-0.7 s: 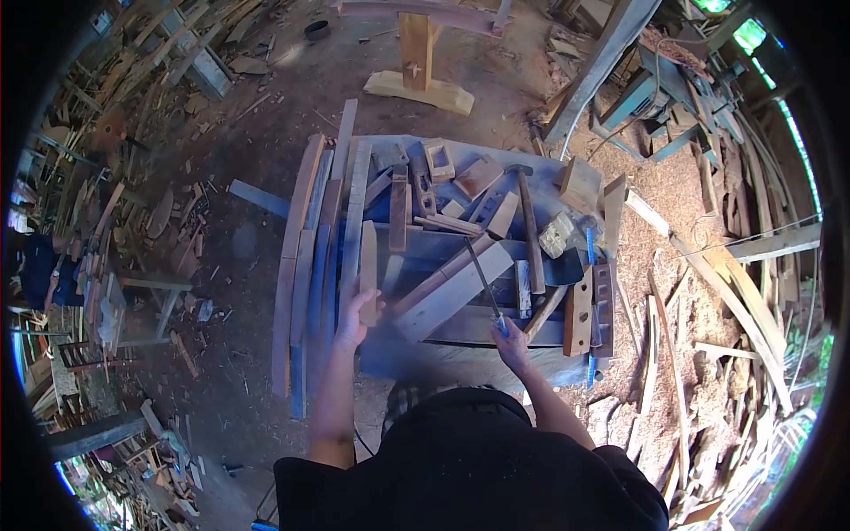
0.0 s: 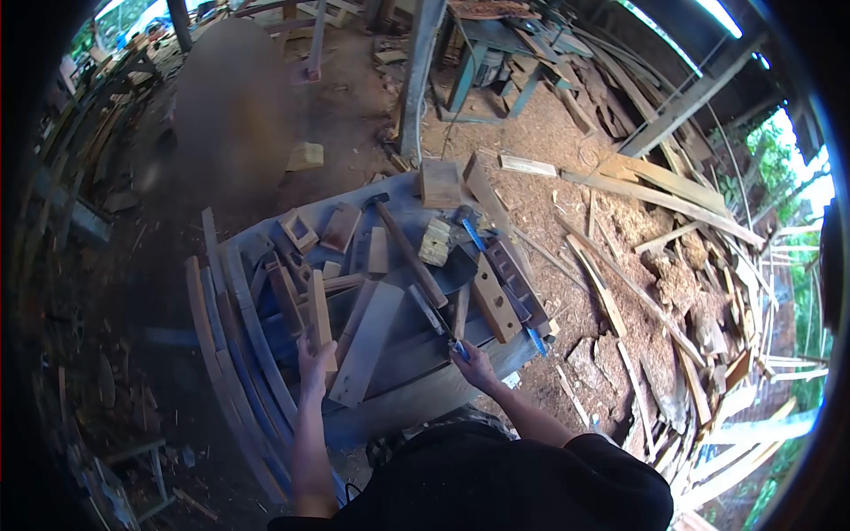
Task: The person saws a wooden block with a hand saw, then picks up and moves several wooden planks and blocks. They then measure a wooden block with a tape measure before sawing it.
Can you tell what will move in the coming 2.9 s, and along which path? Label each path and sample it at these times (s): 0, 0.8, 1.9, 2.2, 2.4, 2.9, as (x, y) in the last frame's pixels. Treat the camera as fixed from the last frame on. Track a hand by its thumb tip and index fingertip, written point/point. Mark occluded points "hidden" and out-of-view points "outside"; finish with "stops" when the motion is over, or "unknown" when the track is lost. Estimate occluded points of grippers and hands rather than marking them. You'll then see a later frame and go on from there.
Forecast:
hand saw with narrow dark blade: (440, 323) (511, 270) (538, 245) (510, 241) (474, 255) (395, 302)
short light-brown wooden plank: (320, 316) (444, 179) stops
wide pale wooden block: (367, 341) (367, 341) (367, 341) (374, 320) (373, 324) (366, 329)
left hand: (333, 344)/(313, 326) (455, 205)/(429, 187) (424, 281)/(414, 266) (381, 349)/(352, 329) (380, 363)/(343, 336) (376, 363)/(342, 343)
right hand: (453, 353)/(456, 349) (519, 300)/(518, 293) (542, 274)/(539, 277) (516, 278)/(510, 280) (487, 291)/(479, 293) (423, 336)/(426, 338)

